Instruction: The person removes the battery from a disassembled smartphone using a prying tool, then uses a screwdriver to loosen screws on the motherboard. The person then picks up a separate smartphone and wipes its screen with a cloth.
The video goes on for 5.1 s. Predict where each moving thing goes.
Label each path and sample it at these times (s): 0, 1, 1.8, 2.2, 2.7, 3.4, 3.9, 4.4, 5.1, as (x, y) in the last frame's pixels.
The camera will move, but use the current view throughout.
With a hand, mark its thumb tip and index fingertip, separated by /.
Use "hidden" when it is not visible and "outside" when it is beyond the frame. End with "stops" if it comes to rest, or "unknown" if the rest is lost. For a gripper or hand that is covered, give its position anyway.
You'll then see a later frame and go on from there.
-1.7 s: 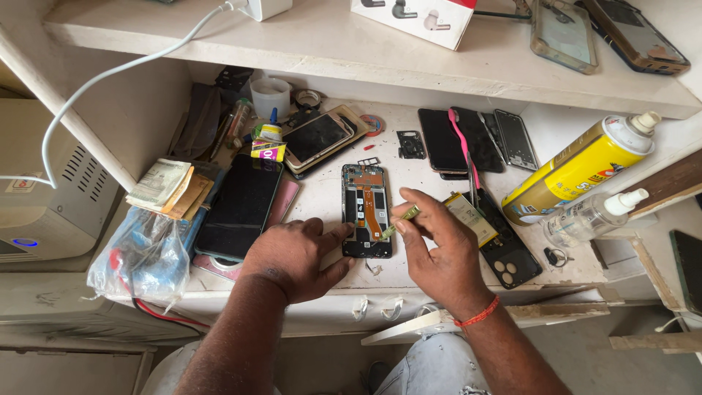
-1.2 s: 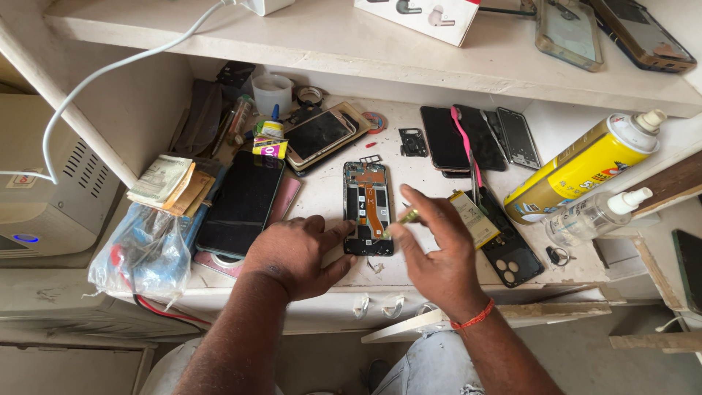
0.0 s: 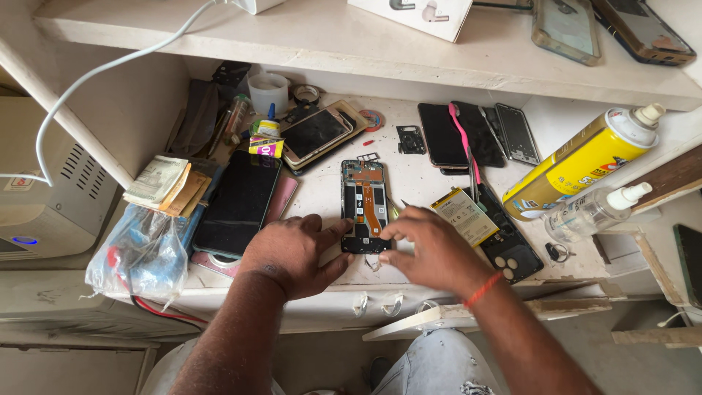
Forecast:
left hand: (347, 261)/(347, 225) (367, 260)/(367, 236) stops

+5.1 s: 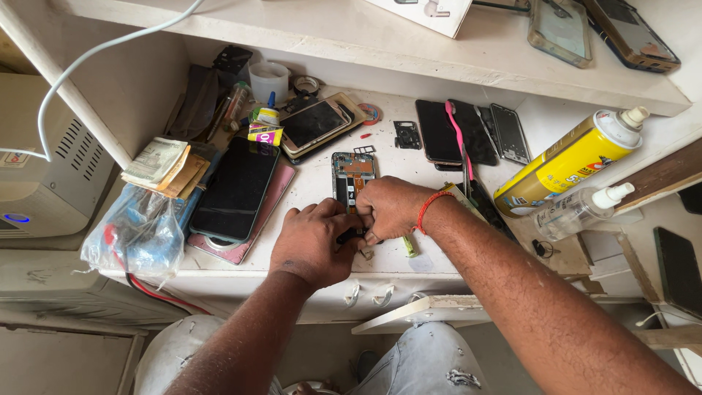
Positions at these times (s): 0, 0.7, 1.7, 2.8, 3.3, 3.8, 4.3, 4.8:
left hand: (357, 248)/(358, 226) (357, 246)/(360, 225) (356, 250)/(347, 194) (318, 244)/(325, 211) (329, 260)/(324, 212) (331, 255)/(335, 212) (322, 247)/(328, 210) (328, 247)/(321, 190)
right hand: (367, 250)/(377, 229) (367, 248)/(377, 229) (376, 243)/(375, 230) (385, 216)/(383, 216) (379, 250)/(379, 224) (379, 245)/(384, 231) (381, 242)/(386, 231) (384, 236)/(386, 233)

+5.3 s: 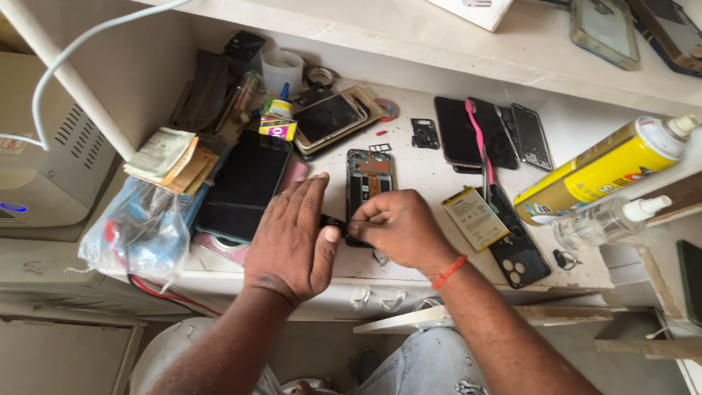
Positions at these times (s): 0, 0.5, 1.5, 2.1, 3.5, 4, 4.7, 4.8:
disassembled smartphone: (370, 191) (370, 191) (370, 191) (370, 191) (377, 205) (386, 214) stops
left hand: (335, 229)/(318, 175) (339, 225)/(325, 183) (370, 265)/(306, 169) (376, 256)/(321, 177) (354, 257)/(340, 215) (345, 251)/(336, 209) stops
right hand: (353, 231)/(354, 226) (347, 234)/(349, 231) (356, 242)/(356, 232) (382, 190)/(376, 186) (398, 260)/(394, 239) (424, 267)/(413, 244) (419, 252)/(408, 238) (424, 249)/(412, 233)

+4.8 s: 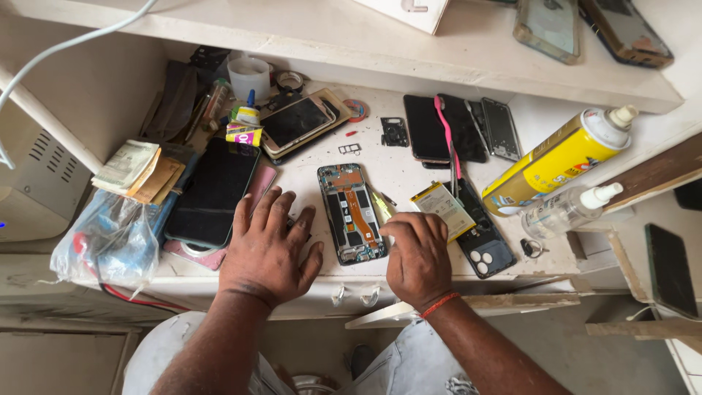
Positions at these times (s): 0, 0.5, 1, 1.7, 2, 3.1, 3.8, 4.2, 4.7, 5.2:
disassembled smartphone: (351, 214) (351, 214) (351, 214) (351, 214) (351, 214) (351, 214) (351, 214) (352, 226) (391, 200) (379, 206)
left hand: (317, 247)/(307, 208) (321, 249)/(312, 212) (323, 249)/(315, 214) (319, 251)/(312, 217) (319, 252)/(312, 218) (322, 250)/(314, 216) (321, 253)/(318, 216) (321, 250)/(316, 212) (318, 250)/(313, 209) (336, 242)/(291, 185)
right hand: (399, 244)/(386, 229) (402, 243)/(390, 227) (395, 234)/(389, 225) (347, 204)/(352, 196) (346, 203)/(351, 196) (352, 201)/(362, 194) (362, 257)/(377, 226) (352, 295)/(357, 254) (408, 238)/(415, 215) (413, 239)/(405, 230)

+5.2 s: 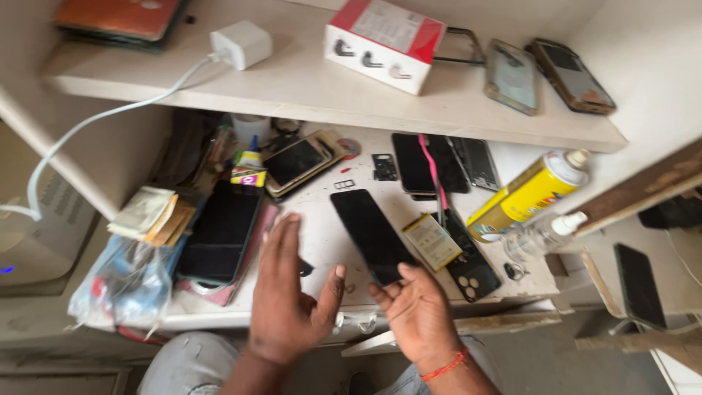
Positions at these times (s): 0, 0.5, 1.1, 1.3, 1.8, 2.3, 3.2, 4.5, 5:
disassembled smartphone: (373, 236) (338, 260) (315, 275) (310, 278) (336, 278) (335, 273) (330, 271) (338, 282) (340, 281)
yellow-green screwdriver: (399, 262) (399, 262) (399, 262) (399, 262) (405, 219) (386, 217) stops
small metal prying blade: (382, 231) (382, 231) (382, 231) (382, 231) (382, 231) (378, 232) hidden (366, 230) (367, 230)
left hand: (335, 273)/(292, 221) (332, 230)/(333, 231) (304, 250)/(311, 244) (296, 246)/(312, 243) (331, 241)/(340, 242) (340, 258)/(338, 242) (309, 227)/(348, 249) (339, 245)/(347, 245) (343, 246)/(346, 245)
right hand: (405, 266)/(398, 257) (373, 294)/(367, 275) (367, 272)/(375, 269) (339, 274)/(354, 273) (405, 227)/(411, 228) (384, 237)/(387, 239) (353, 276)/(334, 265) (369, 235)/(371, 225) (370, 235)/(371, 226)

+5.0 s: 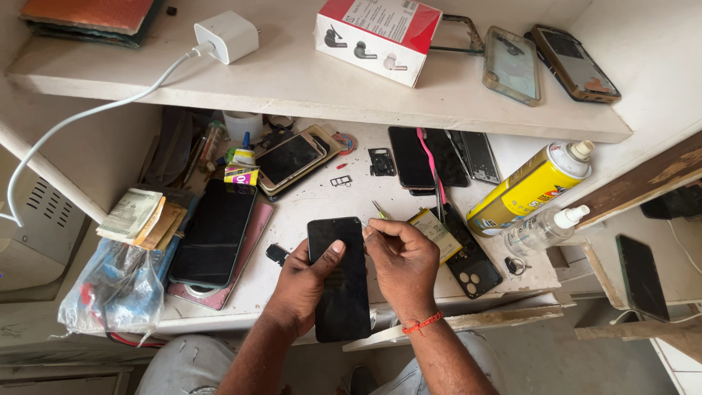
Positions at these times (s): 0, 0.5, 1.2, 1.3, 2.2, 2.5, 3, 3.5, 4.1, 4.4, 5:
disassembled smartphone: (339, 279) (341, 279) (341, 281) (342, 281) (339, 278) (338, 277) (335, 268) (334, 253) stops
small metal prying blade: (364, 228) (363, 232) (364, 246) (363, 247) (361, 275) (361, 282) (360, 278) (361, 260) (372, 289) (373, 293) hidden
left hand: (341, 244)/(345, 242) (343, 244)/(349, 244) (344, 243)/(350, 244) (343, 242)/(348, 243) (340, 241)/(345, 242) (335, 240)/(342, 241) (329, 231)/(334, 231) (322, 220)/(325, 222) stops
right hand: (369, 231)/(369, 223) (367, 235)/(368, 228) (369, 245)/(370, 240) (367, 248)/(369, 242) (368, 278)/(369, 270) (367, 282)/(367, 276) (365, 278)/(365, 272) (365, 262)/(365, 257) (378, 293)/(376, 284) (378, 296)/(377, 289) (393, 272)/(397, 255)

